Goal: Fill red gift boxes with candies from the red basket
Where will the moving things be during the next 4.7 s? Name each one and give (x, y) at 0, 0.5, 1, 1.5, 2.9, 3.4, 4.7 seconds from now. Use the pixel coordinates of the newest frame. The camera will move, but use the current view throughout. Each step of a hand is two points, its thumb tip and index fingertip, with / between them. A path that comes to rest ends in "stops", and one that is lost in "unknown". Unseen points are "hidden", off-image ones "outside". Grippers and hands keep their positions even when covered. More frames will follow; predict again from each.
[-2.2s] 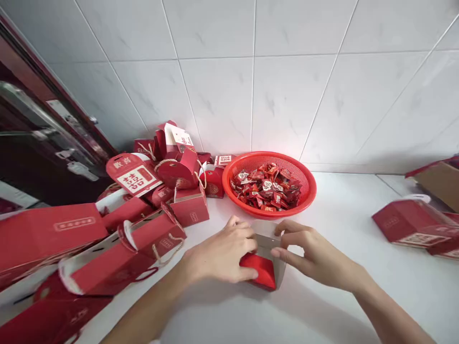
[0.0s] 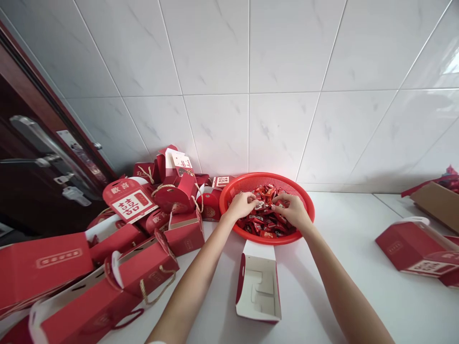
left hand: (258, 201)/(258, 200) (261, 210)/(264, 191) (261, 197)/(258, 196) (271, 199)/(274, 198) (278, 219)/(275, 212) (275, 210)/(276, 205) (257, 191)/(252, 200)
right hand: (272, 206)/(272, 204) (275, 199)/(272, 195) (280, 193)/(283, 193) (273, 199)/(274, 199) (301, 195)/(291, 196) (279, 205)/(277, 192) (283, 202)/(287, 211)

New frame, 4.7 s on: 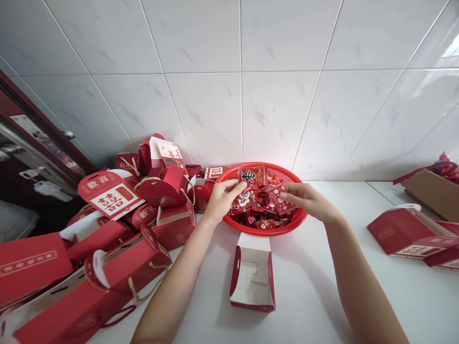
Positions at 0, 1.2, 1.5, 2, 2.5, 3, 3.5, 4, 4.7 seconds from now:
red polka-dot snack packet: (276, 198) (272, 198) (279, 187) (270, 191) (268, 192) (268, 190) (269, 190) (269, 190) (287, 186)
small red candy with round cream label: hidden hidden hidden hidden hidden hidden hidden (246, 184) (248, 198)
left hand: (251, 183)/(246, 192) (263, 202)/(259, 207) (258, 197)/(257, 191) (258, 202)/(257, 189) (254, 190)/(245, 172) (254, 190)/(249, 175) (253, 186)/(244, 174) (255, 188)/(245, 174) (249, 194)/(251, 183)
right hand: (279, 194)/(282, 203) (277, 202)/(274, 199) (285, 184)/(283, 182) (276, 188)/(273, 182) (274, 188)/(272, 181) (273, 186)/(267, 182) (272, 188)/(271, 183) (272, 186)/(271, 185) (291, 182)/(287, 179)

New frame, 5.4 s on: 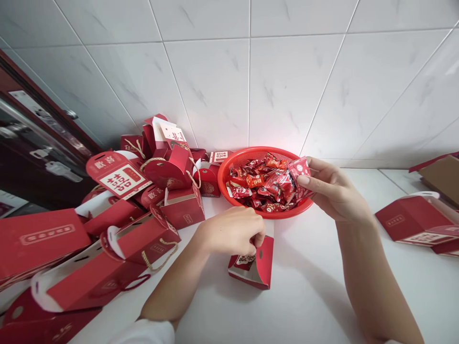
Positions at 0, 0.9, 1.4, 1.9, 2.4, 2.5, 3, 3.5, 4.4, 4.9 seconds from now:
red gift box with gold round emblem: (252, 264) (252, 264) (252, 264) (252, 264) (240, 265) (241, 265) (250, 269) (251, 264) (248, 268) (249, 267)
red polka-dot snack packet: (294, 177) (278, 193) (290, 183) (282, 263) (266, 274) (274, 272) (293, 271) (284, 230) (247, 242) (252, 241)
small red wrapped candy: hidden hidden (245, 197) (239, 216) (234, 234) (237, 239) (263, 250) (259, 247) hidden hidden
left hand: (247, 249)/(248, 255) (259, 237)/(269, 217) (262, 211)/(267, 202) unknown
right hand: (296, 177)/(290, 172) (283, 198)/(278, 194) (291, 192)/(287, 188) (286, 282)/(277, 276) (271, 281)/(265, 286) (279, 280)/(272, 283) (298, 283)/(287, 284) (289, 246)/(283, 242) (246, 235)/(241, 235) (253, 235)/(257, 231)

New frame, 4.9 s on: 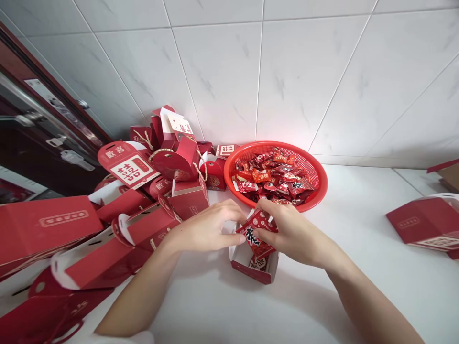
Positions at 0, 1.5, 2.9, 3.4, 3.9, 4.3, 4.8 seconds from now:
red gift box with gold round emblem: (254, 260) (256, 266) (256, 266) (257, 268) (258, 268) (259, 267) (260, 262)
red polka-dot snack packet: (257, 235) (252, 255) (250, 260) (251, 262) (254, 260) (258, 268) (258, 268)
left hand: (244, 239)/(252, 233) (238, 276)/(237, 247) (238, 278)/(230, 258) (237, 282)/(234, 258) (238, 283)/(234, 258) (240, 284)/(238, 258) (245, 254)/(254, 239)
right hand: (259, 229)/(262, 226) (266, 241)/(254, 241) (261, 259)/(265, 263) (259, 254)/(255, 261) (279, 266)/(287, 273) (287, 253)/(286, 265) (288, 250)/(272, 244)

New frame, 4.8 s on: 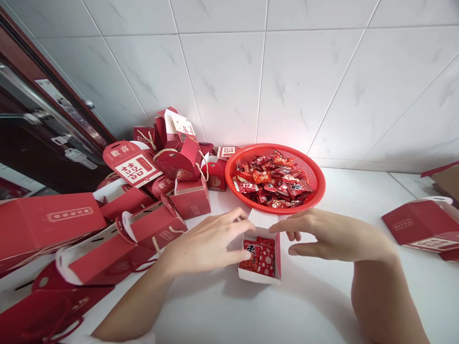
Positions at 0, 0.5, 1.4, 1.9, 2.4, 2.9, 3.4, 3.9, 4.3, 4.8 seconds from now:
red gift box with gold round emblem: (260, 260) (266, 270) (268, 262) (266, 263) (266, 263) (271, 265) (302, 258) (375, 219) (375, 220) (381, 220)
left hand: (246, 251)/(254, 237) (244, 330)/(233, 271) (262, 279)/(252, 267) (260, 277)/(246, 251) (258, 261)/(261, 235) (267, 262)/(256, 249) (278, 253)/(278, 231) (268, 238)/(270, 219) (257, 226)/(259, 213) (154, 162)/(156, 148)
right hand: (287, 248)/(271, 243) (293, 271)/(287, 269) (292, 247)/(290, 244) (284, 276)/(278, 265) (291, 270)/(279, 264) (280, 260)/(276, 257) (300, 248)/(304, 238) (374, 208)/(388, 204) (360, 210)/(361, 202) (311, 225)/(306, 223)

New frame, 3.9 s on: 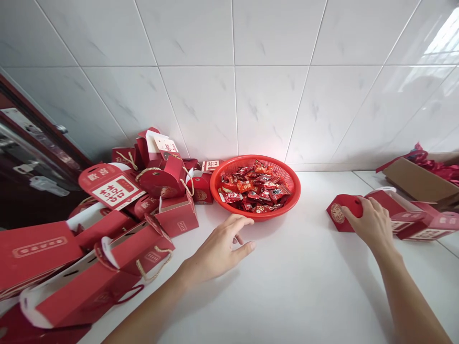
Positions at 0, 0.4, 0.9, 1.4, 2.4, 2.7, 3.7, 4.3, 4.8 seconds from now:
red gift box with rope handle: (163, 178) (163, 178) (163, 178) (163, 187) (259, 254) (259, 261) (248, 263) (245, 260) (242, 268)
left hand: (254, 243)/(255, 225) (242, 232)/(244, 220) (139, 183)/(141, 169) (139, 176)/(146, 172) (244, 273)/(249, 283) (266, 279)/(267, 280) unknown
right hand: (343, 204)/(354, 198) (331, 207)/(331, 200) (293, 226)/(289, 225) (294, 226)/(288, 225) (265, 241)/(264, 248) (266, 250)/(272, 257) (279, 253)/(271, 260) (257, 297)/(260, 266) (243, 302)/(255, 272)

